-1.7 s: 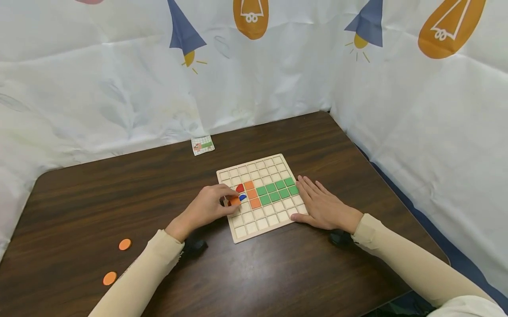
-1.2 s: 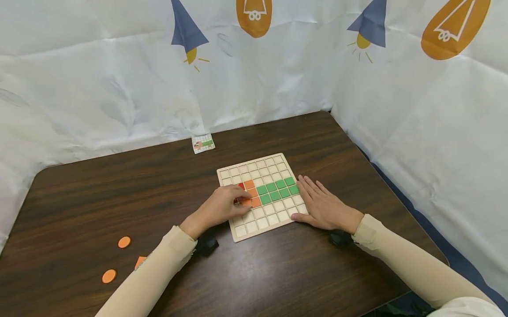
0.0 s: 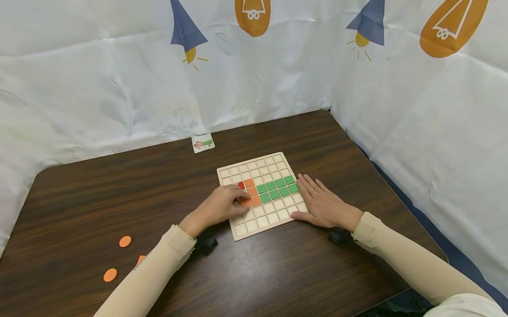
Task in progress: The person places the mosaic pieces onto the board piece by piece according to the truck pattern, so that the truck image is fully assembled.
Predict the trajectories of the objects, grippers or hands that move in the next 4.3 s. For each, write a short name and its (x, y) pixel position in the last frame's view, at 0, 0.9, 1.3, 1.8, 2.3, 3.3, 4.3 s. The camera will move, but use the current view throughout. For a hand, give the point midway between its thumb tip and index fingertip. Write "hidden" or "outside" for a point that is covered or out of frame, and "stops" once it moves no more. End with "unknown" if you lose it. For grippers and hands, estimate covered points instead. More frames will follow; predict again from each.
orange square tile: (141, 260) (141, 260) (141, 260) (141, 260) (142, 262) (144, 263) (166, 246)
left hand: (241, 204) (187, 208) (156, 232) (143, 255) (135, 263) (137, 266) (158, 250)

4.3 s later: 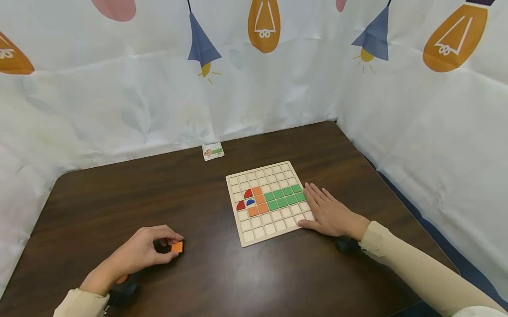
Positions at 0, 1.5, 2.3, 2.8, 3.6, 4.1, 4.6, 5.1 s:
orange square tile: (177, 247) (234, 216) (243, 213) stops
left hand: (169, 251) (229, 220) (238, 216) (237, 216) (190, 218) (150, 231) (134, 242) (131, 244)

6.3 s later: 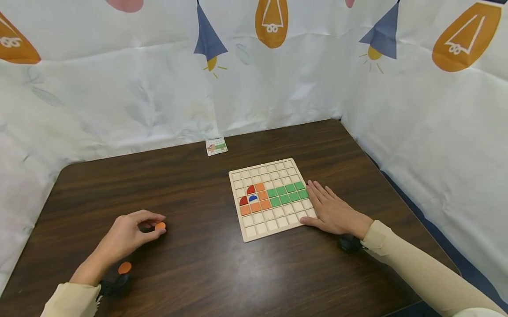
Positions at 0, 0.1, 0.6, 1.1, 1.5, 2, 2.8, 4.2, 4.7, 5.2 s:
orange round tile: (160, 226) (165, 226) (188, 214) (217, 206) (238, 202) (262, 196) (290, 198) (298, 204) stops
left hand: (153, 228) (158, 227) (183, 217) (211, 208) (233, 203) (258, 198) (287, 200) (297, 205) (280, 199) (240, 199)

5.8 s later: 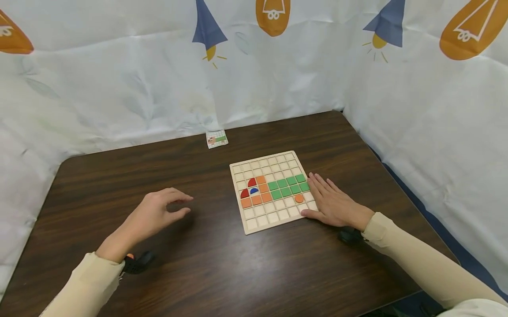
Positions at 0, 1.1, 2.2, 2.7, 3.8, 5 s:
orange round tile: (130, 256) (127, 259) (128, 260) (130, 259) (171, 233) (240, 211)
left hand: (180, 208) (119, 259) (117, 264) (120, 265) (163, 239) (232, 214)

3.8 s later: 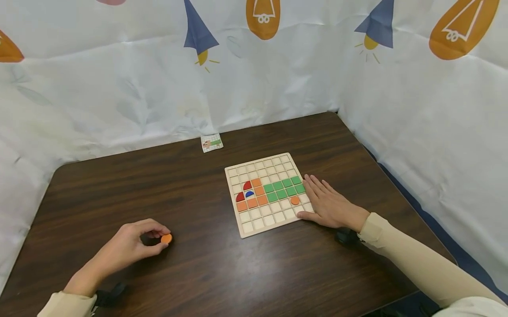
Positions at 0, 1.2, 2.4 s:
orange round tile: (166, 239) (235, 214) hidden
left hand: (158, 244) (227, 218) unknown

